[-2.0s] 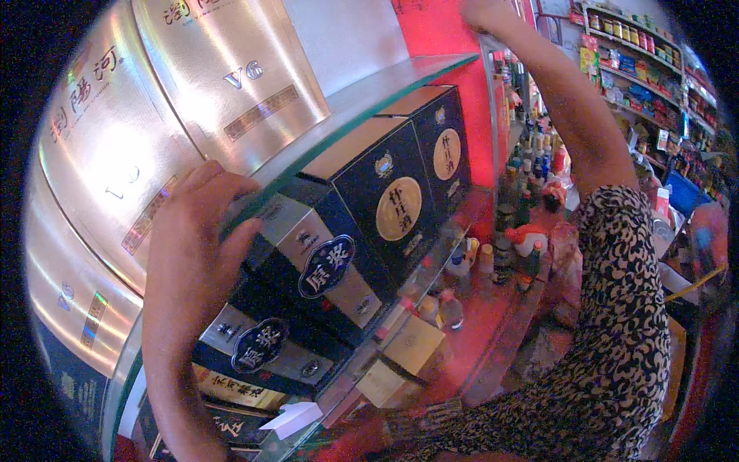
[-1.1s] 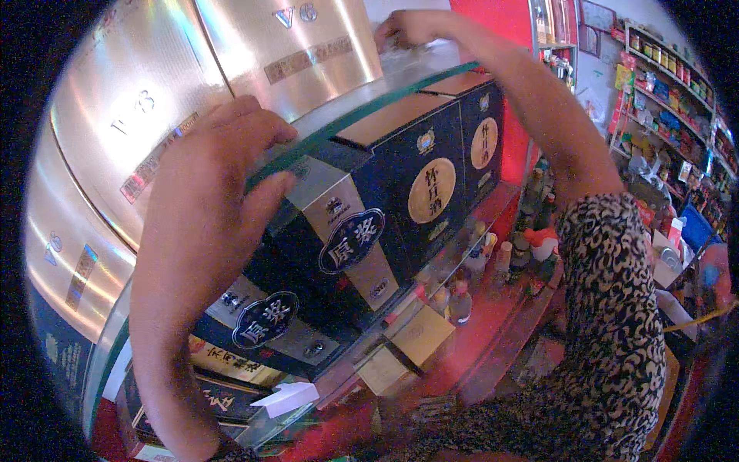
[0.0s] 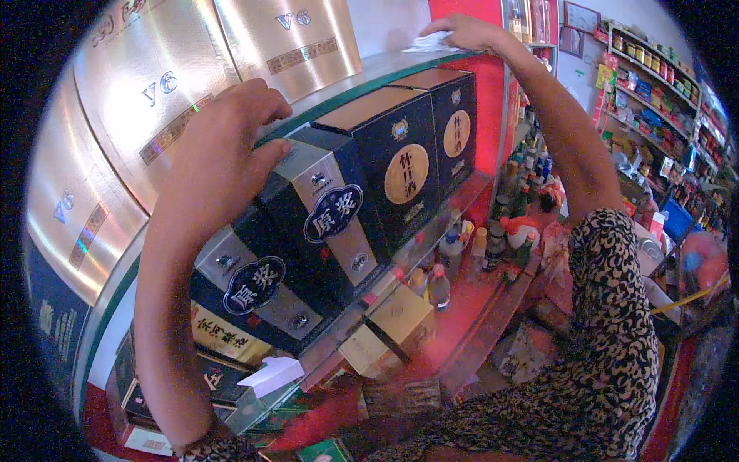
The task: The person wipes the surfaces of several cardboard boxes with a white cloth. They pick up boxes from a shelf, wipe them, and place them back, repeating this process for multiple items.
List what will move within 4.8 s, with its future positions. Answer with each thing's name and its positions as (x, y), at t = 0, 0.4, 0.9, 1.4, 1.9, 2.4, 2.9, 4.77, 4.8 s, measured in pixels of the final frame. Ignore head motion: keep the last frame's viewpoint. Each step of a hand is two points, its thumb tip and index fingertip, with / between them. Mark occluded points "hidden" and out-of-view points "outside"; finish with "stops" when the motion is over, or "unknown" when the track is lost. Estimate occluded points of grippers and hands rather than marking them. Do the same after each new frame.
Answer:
white cloth: (427, 44) (400, 70) (172, 145) (155, 163) (154, 159) (154, 163) (148, 176) (103, 219) (101, 219)
gold V6 liquor box: (289, 40) (289, 40) (280, 27) (271, 49) (279, 61) (308, 24) (391, 14) outside outside
gold V6 liquor box: (156, 75) (156, 75) (156, 75) (156, 75) (156, 75) (156, 75) (156, 75) (105, 181) (106, 181)
left hand: (272, 150)/(276, 117) (309, 128)/(284, 57) (160, 181)/(154, 105) (157, 191)/(141, 125) (161, 184)/(143, 120) (158, 194)/(148, 129) (156, 199)/(148, 131) (102, 242)/(77, 196) (102, 242)/(78, 196)
right hand: (445, 44)/(421, 35) (406, 47)/(381, 32) (255, 9)/outside (225, 45)/outside (235, 33)/outside (273, 57)/(274, 46) (365, 29)/(356, 12) (99, 116)/(104, 47) (101, 115)/(107, 45)

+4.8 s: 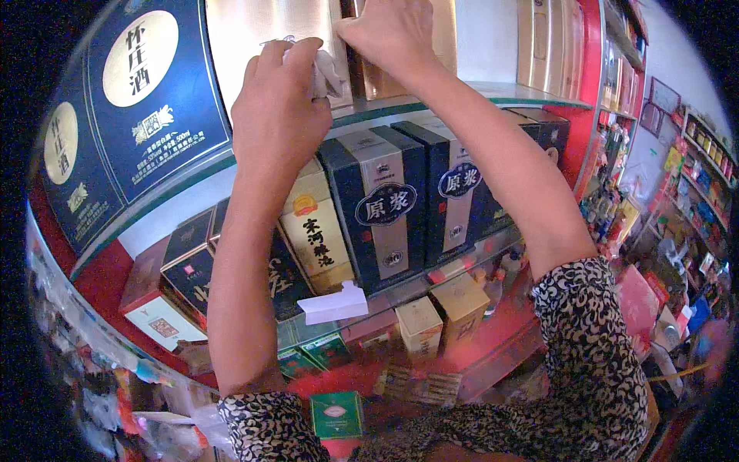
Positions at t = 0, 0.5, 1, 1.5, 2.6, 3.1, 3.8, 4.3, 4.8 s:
white cloth: (326, 75) (317, 78) (308, 85) (230, 68) (466, 43) (480, 55) (213, 372) (242, 433) (254, 386)
gold V6 liquor box: (402, 52) (463, 42) (509, 57) (574, 79) stops
gold V6 liquor box: (266, 40) (266, 40) (266, 40) (266, 40) (461, 25) (465, 57) hidden hidden hidden
white folded price card: (333, 304) (333, 304) (333, 304) (333, 304) (333, 304) (333, 304) (333, 304) (334, 302) (320, 331)
left hand: (308, 92)/(316, 46) (298, 95)/(316, 45) (300, 98)/(313, 49) (251, 69)/(210, 43) (471, 54)/(457, 31) (485, 67)/(471, 31) (219, 372)/(193, 346) (250, 436)/(248, 424) (312, 380)/(314, 358)
right hand: (356, 14)/outside (442, 28)/(444, 11) (497, 42)/(503, 23) (373, 13)/outside (477, 43)/(498, 34) (492, 73)/(503, 63) (385, 378)/(375, 360) (358, 280)/(363, 260) (350, 314)/(352, 307)

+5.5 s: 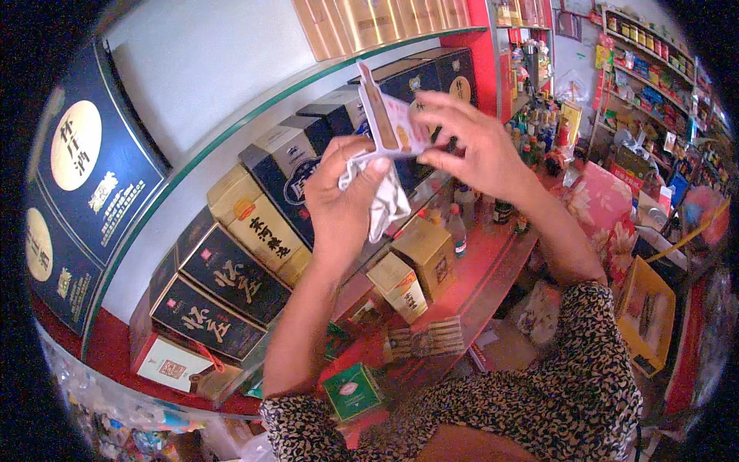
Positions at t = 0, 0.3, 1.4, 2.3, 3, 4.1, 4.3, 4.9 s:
white cloth: (381, 196) (410, 137) (376, 239) (288, 455) hidden (340, 426) (330, 430) (240, 330)
gold V6 liquor box: (302, 400) (302, 400) (302, 400) (302, 400) (345, 367) (326, 384) (307, 379) (255, 243)
white folded price card: (390, 118) (420, 75) (410, 24) hidden hidden hidden hidden (443, 35)
left hand: (387, 162)/(380, 148) (415, 105)/(410, 96) (394, 224)/(389, 200) (280, 445)/(276, 437) (347, 400)/(321, 380) (347, 416)/(313, 402) (335, 416)/(292, 404) (249, 288)/(207, 255)
right hand: (430, 154)/(416, 104) (447, 94)/(439, 69) (427, 22)/(432, 26) (382, 380)/(354, 365) (376, 373)/(358, 346) (365, 404)/(358, 364) (349, 397)/(339, 354) (281, 252)/(309, 174)

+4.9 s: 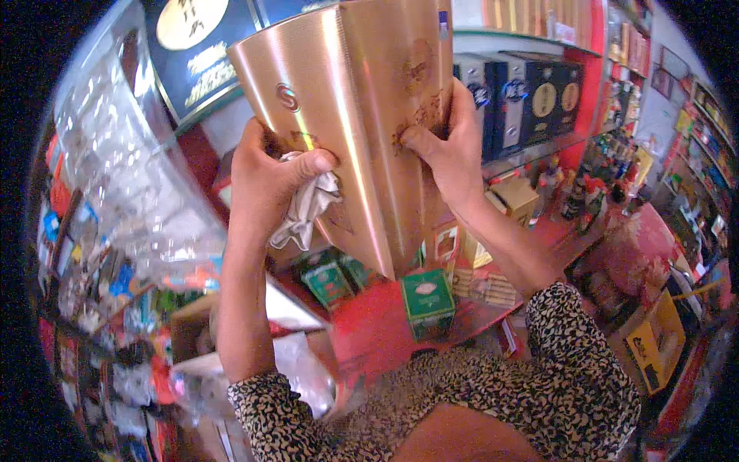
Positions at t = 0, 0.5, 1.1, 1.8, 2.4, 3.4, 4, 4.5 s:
white cloth: (306, 202) outside outside (448, 28) (468, 29) (418, 263) (560, 204) (560, 202)
gold V6 liquor box: (352, 127) (509, 21) outside outside (495, 27) hidden hidden hidden
left hand: (344, 154)/(299, 119) outside outside (465, 6)/outside outside (382, 299)/(384, 271) (414, 303)/(420, 288) (347, 262)/(333, 217)

